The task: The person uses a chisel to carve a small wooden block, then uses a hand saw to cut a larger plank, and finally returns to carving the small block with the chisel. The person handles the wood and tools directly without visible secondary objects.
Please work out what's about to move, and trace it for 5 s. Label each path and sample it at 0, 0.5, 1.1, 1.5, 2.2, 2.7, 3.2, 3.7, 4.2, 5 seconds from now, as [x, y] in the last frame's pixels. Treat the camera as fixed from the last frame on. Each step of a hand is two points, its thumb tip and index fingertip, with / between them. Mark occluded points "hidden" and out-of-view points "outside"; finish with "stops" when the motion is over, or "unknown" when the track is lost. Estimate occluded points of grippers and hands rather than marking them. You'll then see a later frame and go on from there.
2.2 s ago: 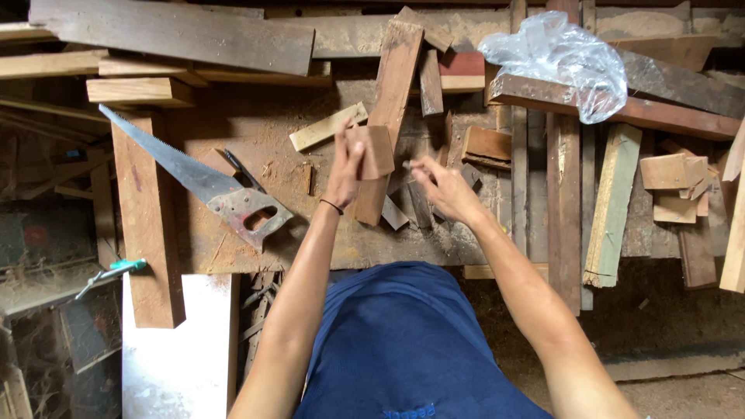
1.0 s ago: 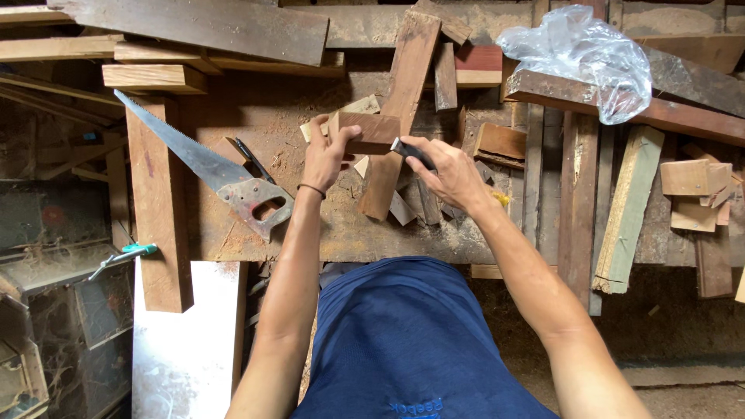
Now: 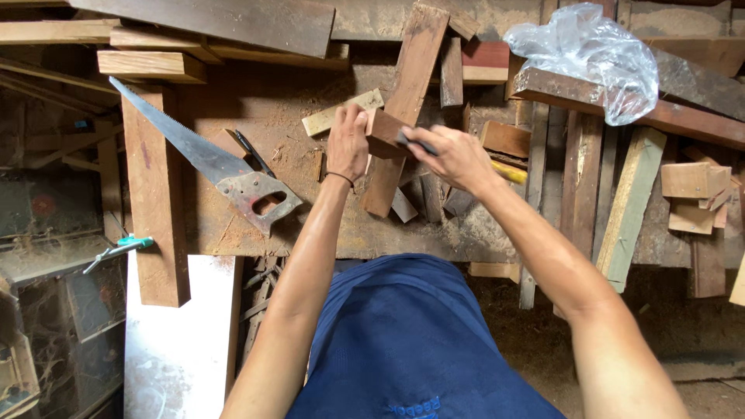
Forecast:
small brown wooden block: [385, 133] [389, 134] [393, 137] [397, 137] [395, 148] [397, 177] [362, 176] [356, 177] [358, 177] [362, 178]
chisel with yellow handle: [459, 157] [453, 158] [448, 170] [446, 172] [451, 178] [454, 207] [427, 192] [422, 190] [436, 195] [457, 190]
left hand: [362, 119]/[364, 123] [376, 117]/[373, 111] [380, 118]/[375, 119] [381, 118]/[378, 119] [379, 120]/[376, 129] [388, 138]/[375, 157] [346, 138]/[341, 155] stops
right hand: [411, 151]/[407, 135] [409, 148]/[406, 135] [407, 160]/[403, 141] [410, 166]/[407, 148] [417, 167]/[420, 156] [416, 192]/[424, 198] [386, 173]/[393, 178] [371, 172]/[379, 176] [389, 179]/[398, 180] [401, 178]/[409, 183]

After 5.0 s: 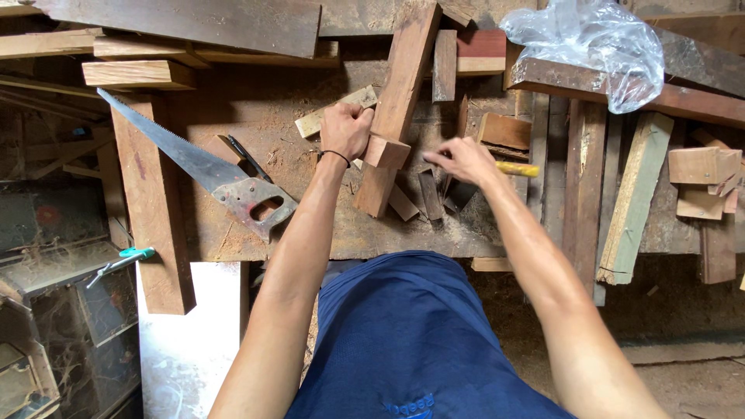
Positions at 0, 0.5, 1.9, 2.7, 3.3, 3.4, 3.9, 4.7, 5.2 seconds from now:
chisel with yellow handle: [482, 164] [479, 151] [430, 184] [447, 185] [454, 177] [457, 173] [453, 181] [451, 177] [439, 175]
left hand: [366, 113]/[365, 126] [370, 115]/[369, 131] [370, 109]/[368, 127] [365, 105]/[365, 121] [386, 113]/[360, 113] [383, 110]/[368, 127] [382, 114]/[386, 134] stops
right hand: [424, 153]/[430, 158] [421, 138]/[426, 146] [395, 170]/[401, 172] [412, 167]/[424, 171] [409, 163]/[417, 175] [408, 165]/[417, 176] [403, 178]/[413, 181] [404, 178]/[411, 181] [394, 182]/[402, 183]

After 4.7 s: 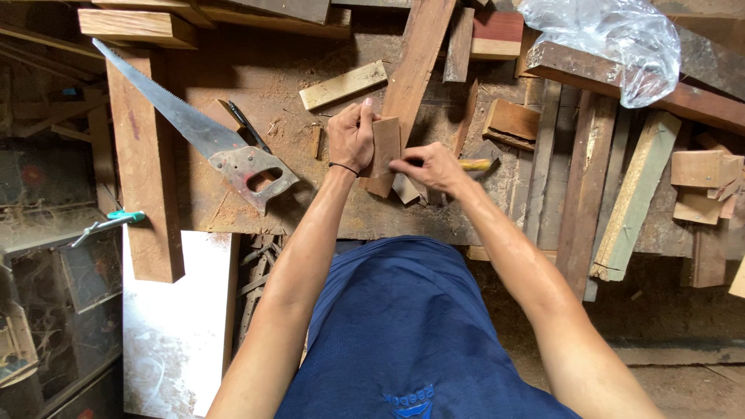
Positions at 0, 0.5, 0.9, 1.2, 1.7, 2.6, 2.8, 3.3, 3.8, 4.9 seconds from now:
chisel with yellow handle: [443, 165] [431, 162] [449, 168] [465, 164] [465, 149] [464, 157] [461, 154] [471, 150] stops
right hand: [395, 165]/[402, 168] [385, 169]/[393, 171] [401, 164]/[410, 168] [413, 156]/[424, 162] [408, 150]/[423, 152] [411, 148]/[428, 149] [408, 153]/[427, 153] [407, 151]/[432, 149] [405, 147]/[429, 144] [400, 145]/[425, 151]

